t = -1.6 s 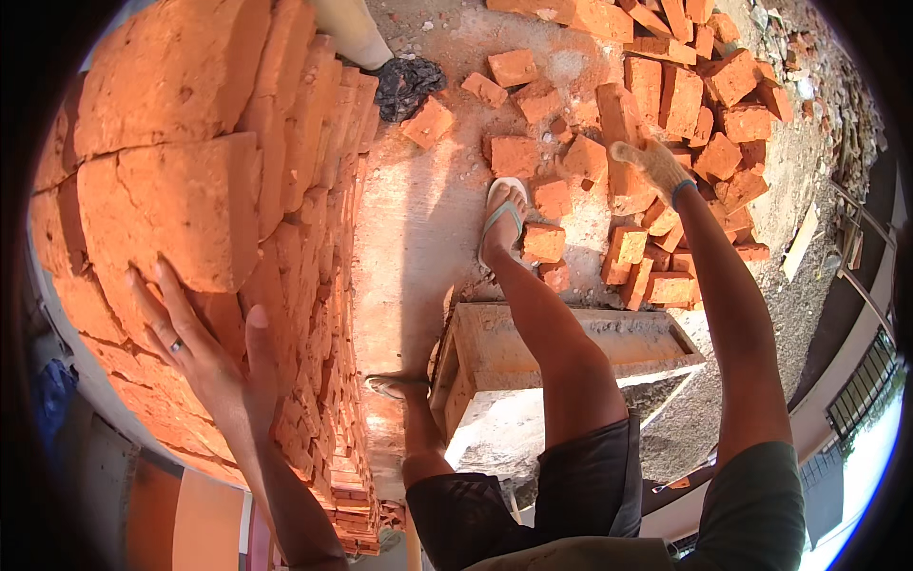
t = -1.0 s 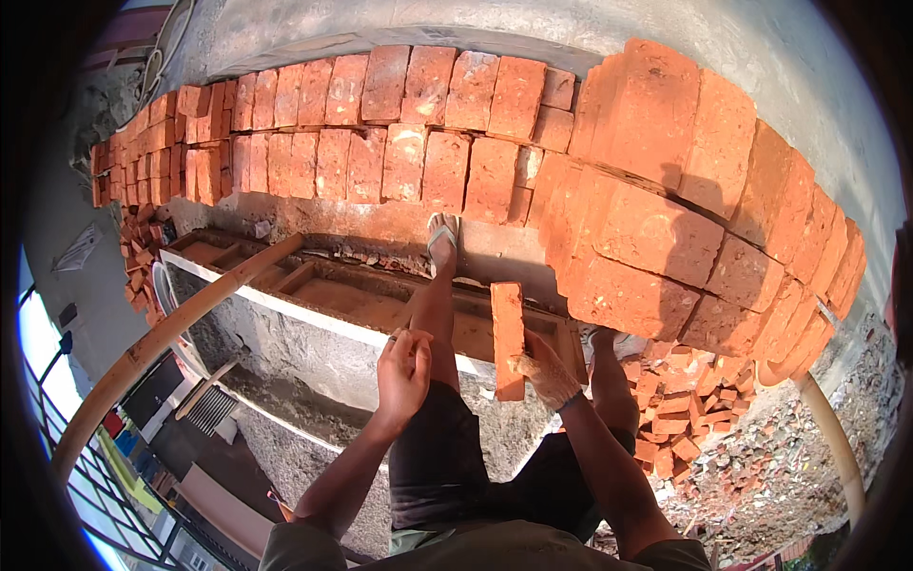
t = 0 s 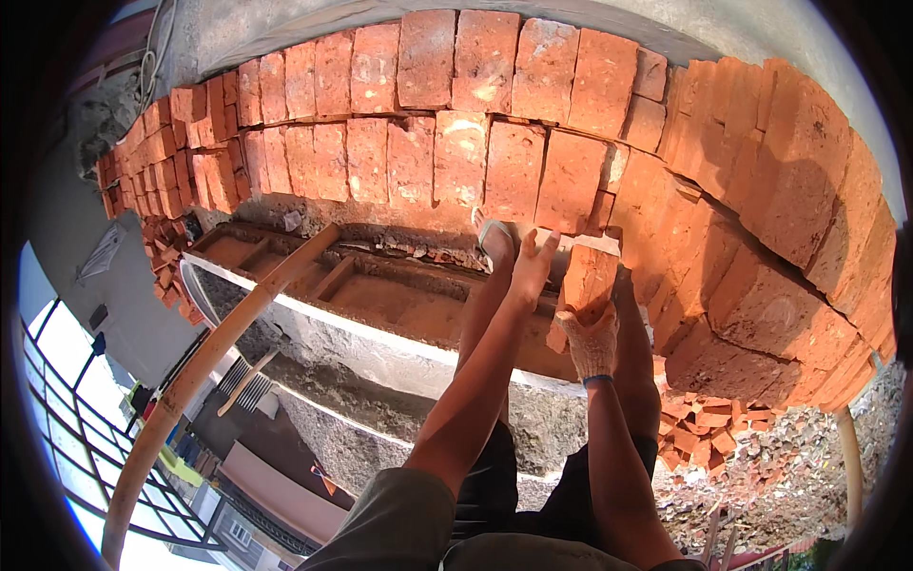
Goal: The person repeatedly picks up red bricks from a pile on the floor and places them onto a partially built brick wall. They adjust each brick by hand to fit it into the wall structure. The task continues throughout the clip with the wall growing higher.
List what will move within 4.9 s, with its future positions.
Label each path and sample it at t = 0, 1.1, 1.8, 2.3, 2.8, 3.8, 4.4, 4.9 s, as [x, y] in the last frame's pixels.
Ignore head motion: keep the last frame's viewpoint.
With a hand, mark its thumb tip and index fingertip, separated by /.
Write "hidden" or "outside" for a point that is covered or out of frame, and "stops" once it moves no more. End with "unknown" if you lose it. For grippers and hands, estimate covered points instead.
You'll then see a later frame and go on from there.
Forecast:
red brick: [585, 291] [449, 266] [623, 179] [635, 171] [632, 182] [630, 271] [614, 289] [610, 313]
left hand: [554, 234]/[532, 232] [502, 291]/[501, 273] [459, 190]/[497, 192] [502, 226]/[517, 230] [511, 290]/[526, 291] [600, 282]/[586, 264] [582, 298]/[572, 284] [578, 196]/[599, 127]
right hand: [561, 317]/[602, 301] [530, 313]/[523, 304] [609, 217]/[634, 222] [613, 213]/[640, 210] [617, 222]/[650, 223] [608, 323]/[610, 310] [595, 339]/[591, 323] [579, 341]/[598, 347]

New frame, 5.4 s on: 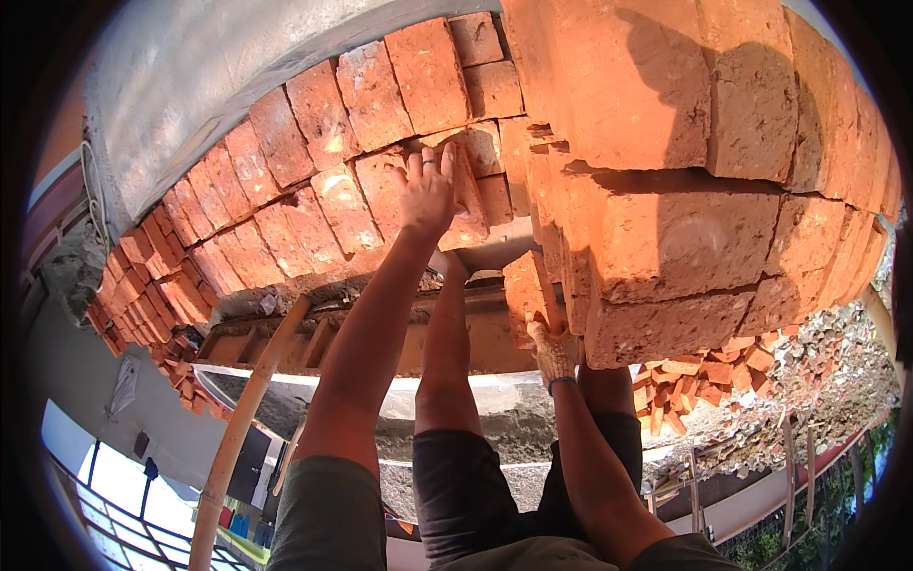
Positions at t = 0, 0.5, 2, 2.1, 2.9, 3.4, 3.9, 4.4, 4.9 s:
red brick: [531, 297] [531, 297] [502, 177] [500, 179] [466, 170] stops
red brick: [462, 196] [464, 209] [412, 342] [413, 349] [490, 219] [467, 197] [460, 186] [448, 187] [463, 223]
left hand: [461, 211]/[444, 140] [477, 208]/[466, 145] [412, 364]/[374, 354] [412, 373]/[374, 359] [438, 194]/[415, 155] [400, 214]/[381, 178] [433, 266]/[428, 243] [438, 254]/[426, 234] [435, 264]/[446, 251]
right hand: [533, 326]/[544, 318] [536, 327]/[550, 319] [526, 210]/[516, 215] [521, 212]/[515, 213] [479, 261]/[510, 252] [462, 232]/[489, 226] [461, 223]/[505, 228] [456, 230]/[495, 223] [479, 270]/[486, 267]

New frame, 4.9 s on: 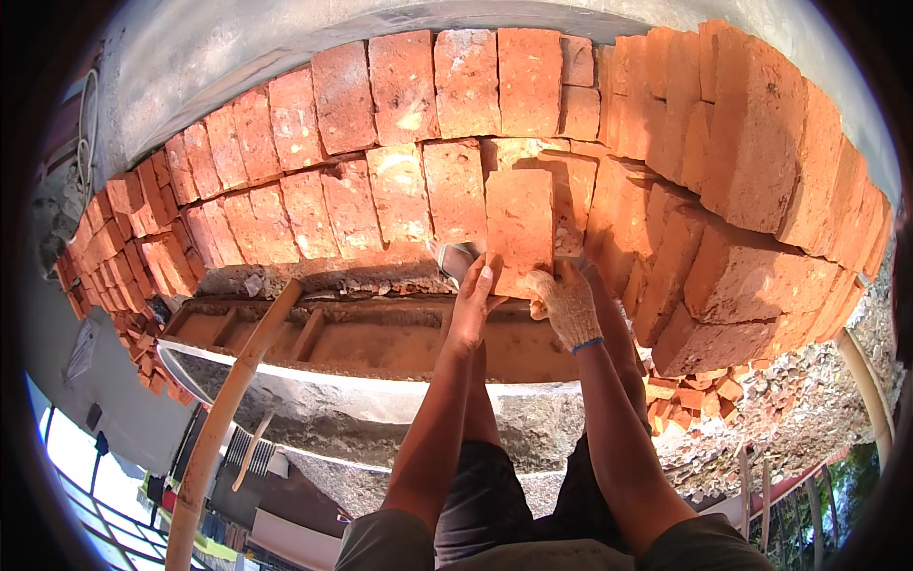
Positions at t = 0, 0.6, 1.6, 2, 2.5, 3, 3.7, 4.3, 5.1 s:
red brick: [572, 190] [562, 197] [515, 204] stops
red brick: [519, 231] [463, 314] [491, 312] [568, 234] [573, 215] [565, 209] [473, 341] [396, 294] [160, 290]
left hand: [487, 268]/[489, 256] [468, 328]/[465, 337] [491, 330]/[483, 334] [502, 241]/[503, 239] [542, 171]/[537, 148] [554, 190]/[541, 150] [396, 340]/[405, 335] [257, 352]/[253, 338] [176, 282]/[191, 273]
right hand: [532, 280]/[535, 278] [561, 236]/[561, 228] [530, 310]/[533, 298] [562, 278]/[560, 253] [564, 253]/[571, 240] [576, 248]/[576, 237] [517, 365]/[551, 341] [437, 308]/[489, 285] [153, 244]/[159, 211]

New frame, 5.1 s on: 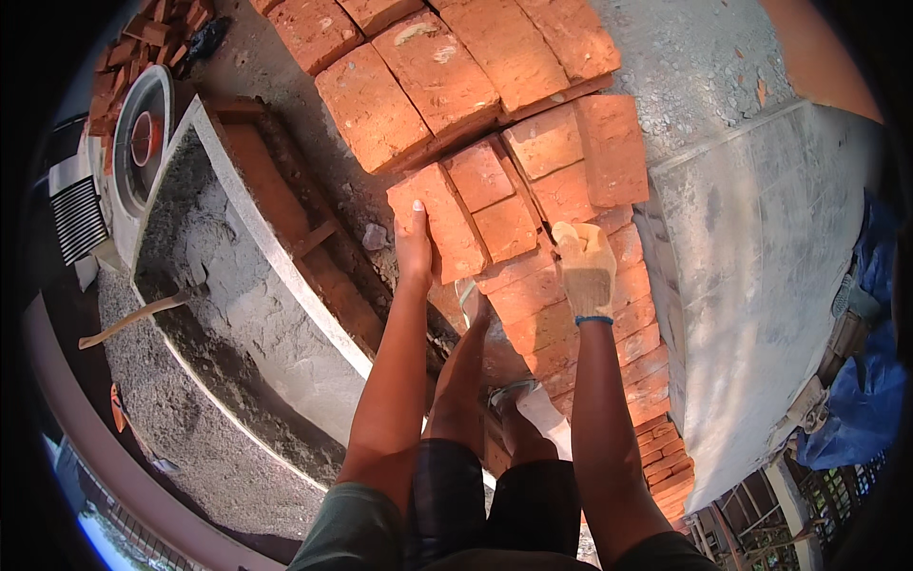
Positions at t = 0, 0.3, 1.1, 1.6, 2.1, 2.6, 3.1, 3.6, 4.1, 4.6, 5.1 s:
red brick: [613, 148] [609, 131] [485, 175] [499, 194] stops
left hand: [416, 202]/[414, 199] [416, 202]/[412, 201] [418, 193]/[397, 207] [390, 282]/[394, 272] [405, 461]/[404, 452] [609, 457]/[597, 436] [579, 461]/[574, 444] [575, 460]/[568, 439] [570, 533]/[569, 521] [526, 518]/[521, 507] [597, 525]/[595, 513]
right hand: [543, 231]/[575, 222] [588, 169]/[648, 132] [478, 214]/[531, 165] [536, 351]/[546, 336] [580, 515]/[581, 507] [537, 531]/[530, 525] [521, 543]/[513, 537] [550, 542]/[543, 537] [578, 536]/[571, 532] [605, 535]/[602, 526] [549, 552]/[543, 546]

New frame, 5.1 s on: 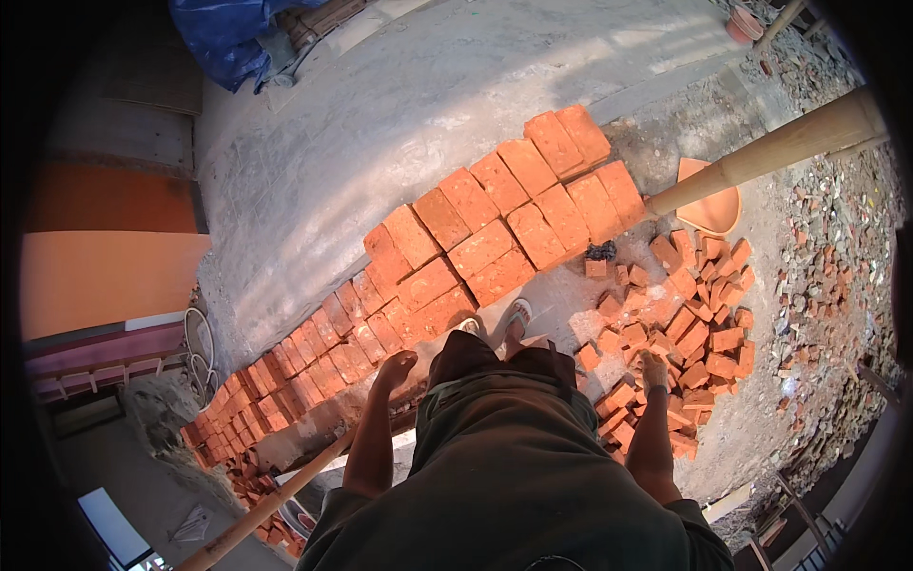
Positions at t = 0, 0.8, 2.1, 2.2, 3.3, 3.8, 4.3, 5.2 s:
red brick: hidden [723, 366] [723, 366] [722, 365] [606, 362] [509, 375] [365, 435] [334, 458]
red brick: hidden hidden hidden hidden [733, 362] [600, 334] [455, 305] [302, 365]
left hand: [414, 356]/[413, 354] [395, 318]/[399, 317] [595, 384]/[590, 386] [597, 383]/[593, 384] [589, 370]/[571, 362] [507, 369]/[525, 363] [364, 435]/[368, 414] [335, 456]/[340, 450]
right hand: [645, 348]/[642, 353] [595, 376]/[598, 375] [690, 375]/[701, 376] [689, 375]/[699, 375] [729, 371]/[739, 379] [629, 338]/[636, 318] [447, 257]/[421, 260] [289, 370]/[293, 350]

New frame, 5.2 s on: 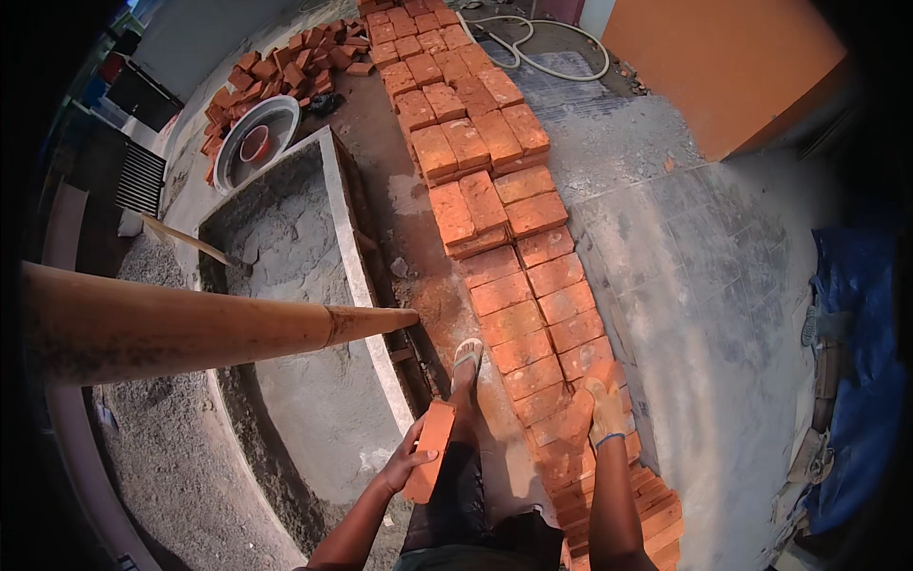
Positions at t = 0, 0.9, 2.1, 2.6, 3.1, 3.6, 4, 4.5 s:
red brick: [429, 451] [481, 269] [462, 224] hidden hidden hidden hidden hidden
red brick: [591, 400] [459, 185] [459, 185] hidden hidden hidden hidden hidden
left hand: [434, 456]/[426, 419] [488, 295]/[477, 250] [428, 277]/[406, 269] [537, 391]/[534, 379] [665, 525]/[668, 512] outside outside outside
right hand: [590, 377]/[608, 370] [528, 245]/[537, 238] [515, 326]/[524, 325] outside outside outside outside outside

